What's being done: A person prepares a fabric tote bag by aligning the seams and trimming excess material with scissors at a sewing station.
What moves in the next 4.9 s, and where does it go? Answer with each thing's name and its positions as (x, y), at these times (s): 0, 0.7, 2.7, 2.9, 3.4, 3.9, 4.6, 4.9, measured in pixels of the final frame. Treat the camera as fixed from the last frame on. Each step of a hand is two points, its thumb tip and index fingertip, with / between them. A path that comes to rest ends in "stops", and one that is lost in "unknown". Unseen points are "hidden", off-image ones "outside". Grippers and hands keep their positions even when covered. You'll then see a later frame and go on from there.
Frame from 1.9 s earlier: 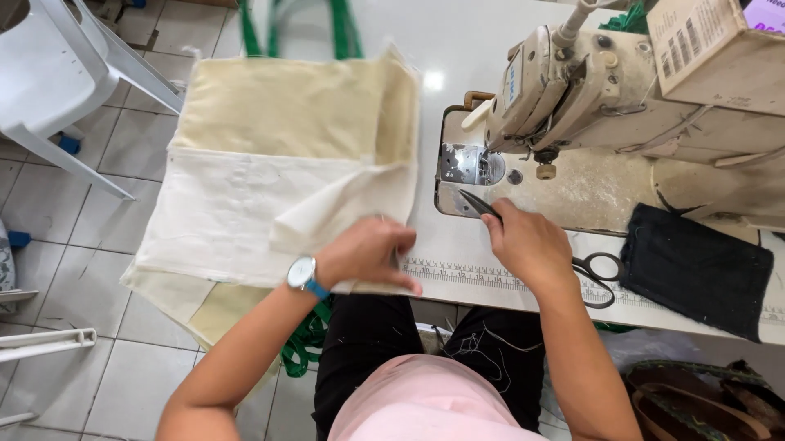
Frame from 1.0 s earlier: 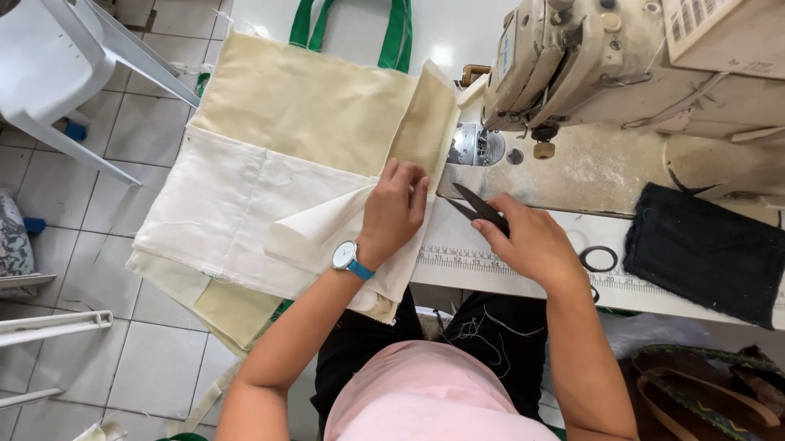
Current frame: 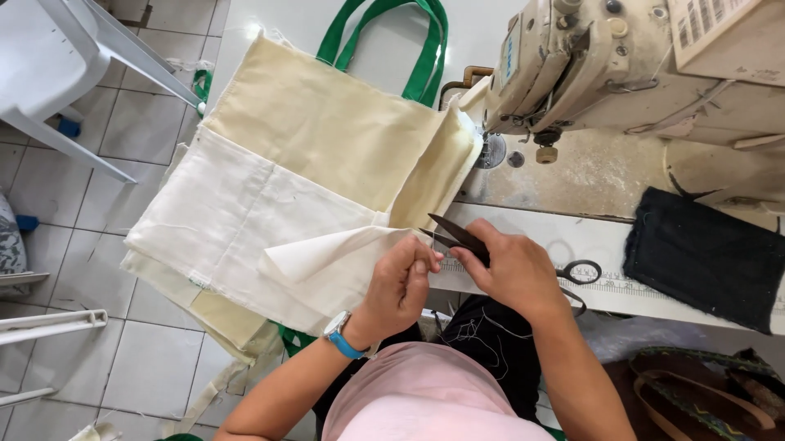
cream and white tote bag with green handles: (307, 184) (266, 169) (273, 180) (273, 180) (268, 180) (255, 194) (127, 382) (202, 293)
black tailor's scissors: (515, 260) (642, 251) (682, 227) (683, 225) (701, 242) stops
left hand: (420, 260)/(430, 273) (407, 197)/(395, 166) outside outside (275, 251)/(271, 249) (346, 318)/(320, 291) outside (188, 59)/(187, 24)
right hand: (459, 254)/(470, 241) (608, 233)/(604, 232) (685, 219)/(684, 217) (682, 222)/(680, 227) (432, 252)/(436, 220) (430, 223)/(409, 222) outside (306, 318)/(300, 286)

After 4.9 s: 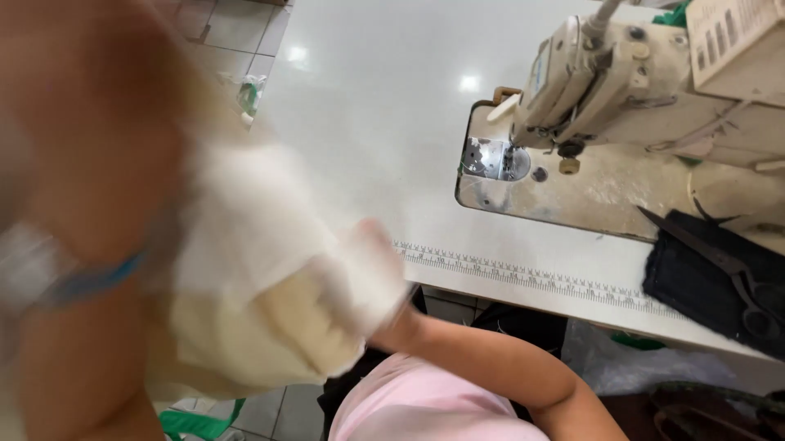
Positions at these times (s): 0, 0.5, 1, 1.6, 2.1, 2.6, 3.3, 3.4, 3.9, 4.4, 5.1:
cream and white tote bag with green handles: (245, 263) (309, 211) (302, 208) (303, 211) (322, 221) (322, 221) (316, 219) (317, 219) (315, 218) (312, 220) (308, 231)
left hand: (257, 60)/(260, 32) (429, 163)/(438, 134) (403, 238)/(416, 224) (517, 237)/(529, 204) (489, 211)/(476, 203) (451, 172)/(485, 185) (442, 183)/(462, 160) (437, 187)/(450, 174) (462, 183)/(472, 190) (491, 229)/(491, 225) (504, 257)/(504, 250)
right hand: (334, 297)/(331, 266) (501, 299)/(494, 318) (531, 249)/(498, 224) (514, 240)/(531, 200) (493, 280)/(491, 273) (511, 279)/(528, 271) (502, 268)/(520, 245) (505, 267)/(520, 244) (504, 284)/(498, 274) (482, 316)/(480, 316) (477, 306)/(471, 312)

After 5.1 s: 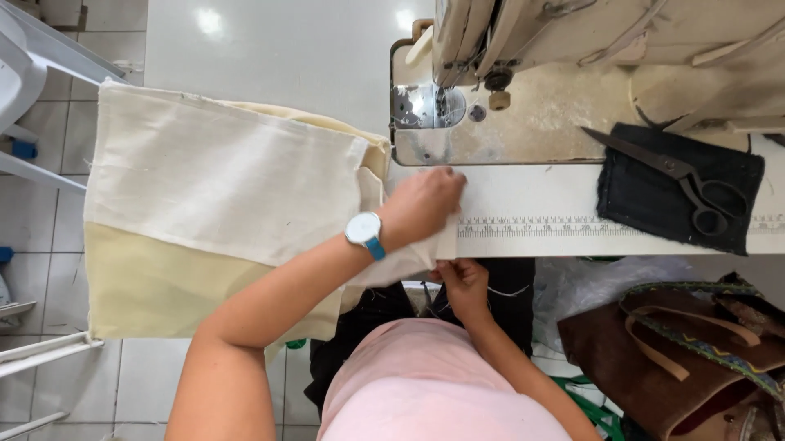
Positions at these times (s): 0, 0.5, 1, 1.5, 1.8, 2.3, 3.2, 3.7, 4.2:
cream and white tote bag with green handles: (239, 227) (239, 226) (240, 232) (231, 245) (278, 283) (316, 314) (316, 295) (314, 295) (314, 301)
left hand: (455, 208)/(453, 200) (444, 184)/(433, 174) (389, 197)/(395, 196) (356, 174)/(368, 166) (351, 182)/(343, 174) (377, 239)/(379, 238) (372, 173)/(372, 162) (370, 178)/(370, 166) (361, 182)/(365, 180)
right hand: (441, 261)/(437, 268) (457, 280)/(459, 276) (404, 298)/(397, 294) (373, 279)/(368, 280) (408, 262)/(409, 262) (459, 297)/(460, 295) (448, 242)/(446, 234) (446, 244)/(444, 232) (446, 236)/(445, 234)

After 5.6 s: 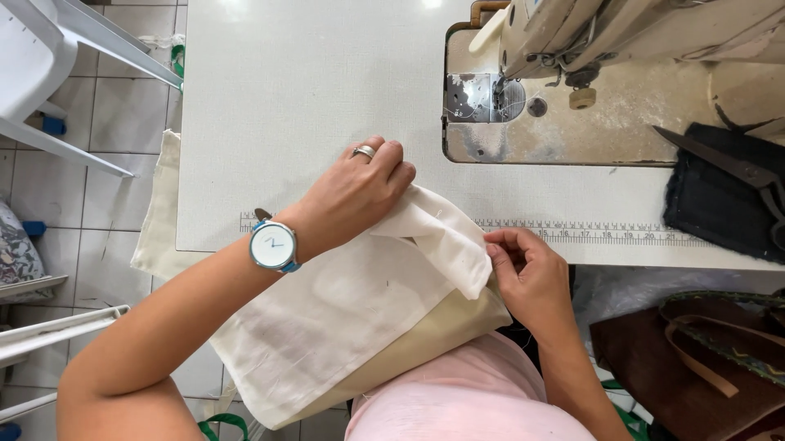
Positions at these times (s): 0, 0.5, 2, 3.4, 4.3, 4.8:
cream and white tote bag with green handles: (358, 306) (358, 303) (328, 221) (335, 202) (336, 185) (342, 185)
left hand: (387, 180)/(393, 176) (394, 231)/(403, 226) (483, 153)/(482, 164) (491, 187)/(494, 128) (495, 155)/(496, 98) (495, 147)/(494, 93)
right hand: (492, 243)/(488, 241) (465, 267)/(477, 254) (460, 287)/(461, 278) (529, 147)/(490, 139) (561, 155)/(548, 122) outside

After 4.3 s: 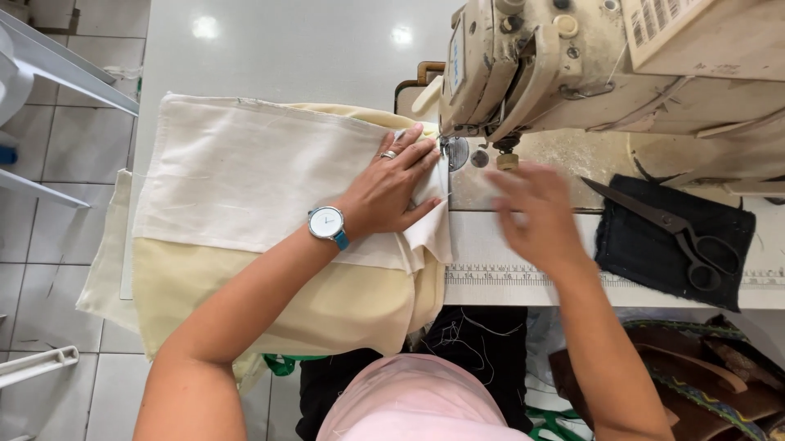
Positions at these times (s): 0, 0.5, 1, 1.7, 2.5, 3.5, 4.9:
cream and white tote bag with green handles: (288, 233) (293, 234) (290, 243) (292, 244) (294, 242) (295, 238) (301, 248)
left hand: (441, 204)/(440, 152) (439, 198)/(438, 149) (438, 208)/(439, 160) (431, 264)/(434, 257) (458, 266)/(442, 267) (453, 262)/(452, 266) (448, 289)/(442, 294)
right hand: (500, 204)/(486, 176) (737, 191)/(720, 198) (712, 202)/(743, 180) (455, 257)/(449, 248) (462, 261)/(456, 254) (462, 251)/(467, 258) (452, 277)/(455, 269)

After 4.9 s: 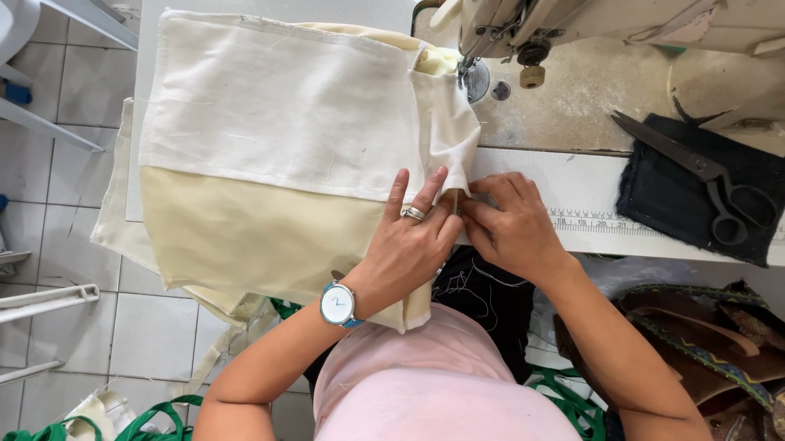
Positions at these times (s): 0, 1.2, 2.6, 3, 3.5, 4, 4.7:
cream and white tote bag with green handles: (304, 172) (303, 168) (303, 172) (300, 162) (304, 144) (302, 127) (309, 128)
left hand: (456, 220)/(449, 226) (440, 241)/(442, 210) (443, 184)/(456, 141) (442, 167)/(458, 128) (443, 137)/(445, 105) (431, 109)/(452, 75) (444, 158)/(446, 128)
right hand: (461, 213)/(464, 206) (453, 224)/(439, 197) (445, 224)/(438, 201) (445, 210)/(437, 180) (447, 182)/(439, 148) (444, 162)/(439, 124) (450, 172)/(479, 108)

